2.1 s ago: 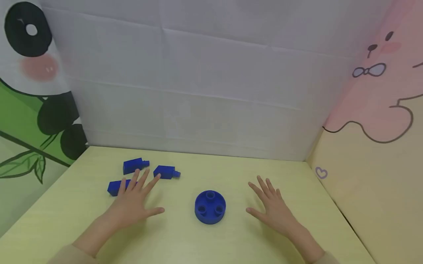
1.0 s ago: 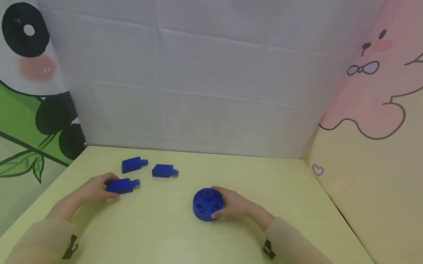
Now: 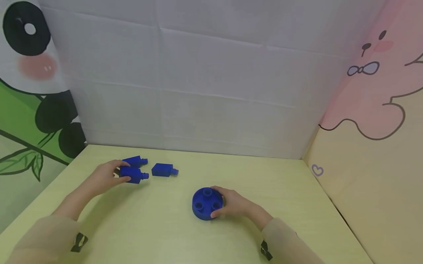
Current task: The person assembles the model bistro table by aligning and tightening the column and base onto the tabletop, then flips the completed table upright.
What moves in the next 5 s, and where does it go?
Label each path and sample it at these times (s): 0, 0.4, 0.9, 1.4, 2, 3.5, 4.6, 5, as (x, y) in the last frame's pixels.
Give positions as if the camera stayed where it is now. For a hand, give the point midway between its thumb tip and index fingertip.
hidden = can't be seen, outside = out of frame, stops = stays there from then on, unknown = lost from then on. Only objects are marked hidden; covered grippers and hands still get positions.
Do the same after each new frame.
blue table leg with threaded tip: (133, 175) (146, 170) (163, 167) (188, 179) (200, 194) (205, 197) (197, 199) (194, 198)
left hand: (125, 173) (138, 165) (157, 164) (183, 175) (199, 191) (207, 196) (192, 194) (194, 191)

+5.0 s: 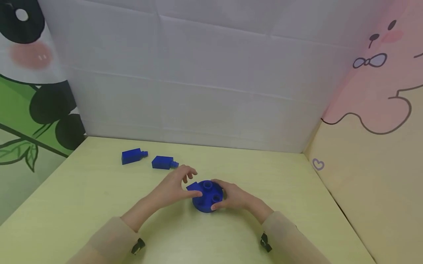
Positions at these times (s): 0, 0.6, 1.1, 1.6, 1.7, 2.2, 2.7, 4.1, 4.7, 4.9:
blue table leg with threaded tip: (196, 191) (196, 189) (196, 187) (197, 187) (197, 187) (200, 186) (204, 186) (205, 189) stops

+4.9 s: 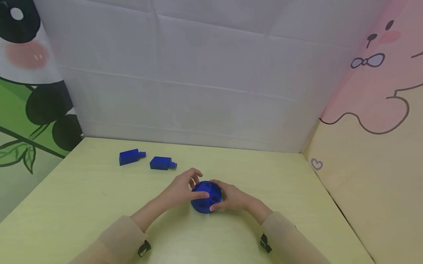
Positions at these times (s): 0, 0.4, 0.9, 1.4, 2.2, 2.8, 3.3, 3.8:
left hand: (200, 185) (202, 190) (199, 192) (196, 191) (193, 192) (192, 191) (190, 183) (163, 163)
right hand: (204, 193) (204, 193) (204, 193) (204, 194) (204, 193) (204, 193) (205, 191) (196, 185)

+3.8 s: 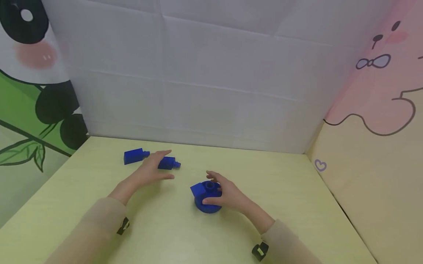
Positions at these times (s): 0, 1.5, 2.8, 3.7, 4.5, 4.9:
round blue tabletop with three sockets: (209, 197) (208, 193) (201, 193) stops
blue table leg with threaded tip: (199, 192) (206, 192) (209, 194) (213, 189) stops
blue table leg with threaded tip: (168, 163) (163, 164) (176, 164) (191, 179) stops
left hand: (167, 163) (153, 162) (171, 160) (187, 178) (188, 181) (192, 182)
right hand: (199, 185) (196, 190) (203, 192) (206, 188) stops

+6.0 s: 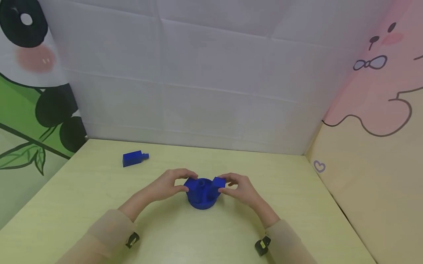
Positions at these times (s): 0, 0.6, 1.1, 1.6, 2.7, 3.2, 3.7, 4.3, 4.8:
blue table leg with threaded tip: (192, 186) (192, 184) (193, 183) (197, 184) (198, 183) (200, 184) (201, 188) stops
left hand: (188, 183) (189, 183) (190, 182) (191, 180) (195, 180) (197, 181) (197, 185) (199, 182) (200, 187)

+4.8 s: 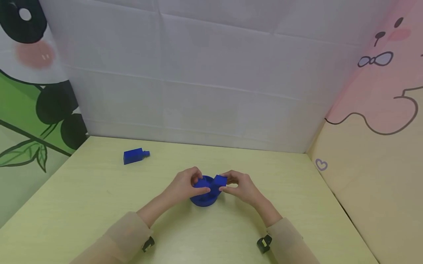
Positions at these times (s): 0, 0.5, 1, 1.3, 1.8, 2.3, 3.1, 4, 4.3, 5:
left hand: (200, 185) (197, 187) (194, 186) (194, 186) (193, 187) (193, 187) (169, 164) (127, 153) (125, 153) (124, 156)
right hand: (213, 182) (214, 182) (213, 182) (214, 183) (214, 182) (213, 182) (213, 181) (217, 175) (218, 175) (201, 191)

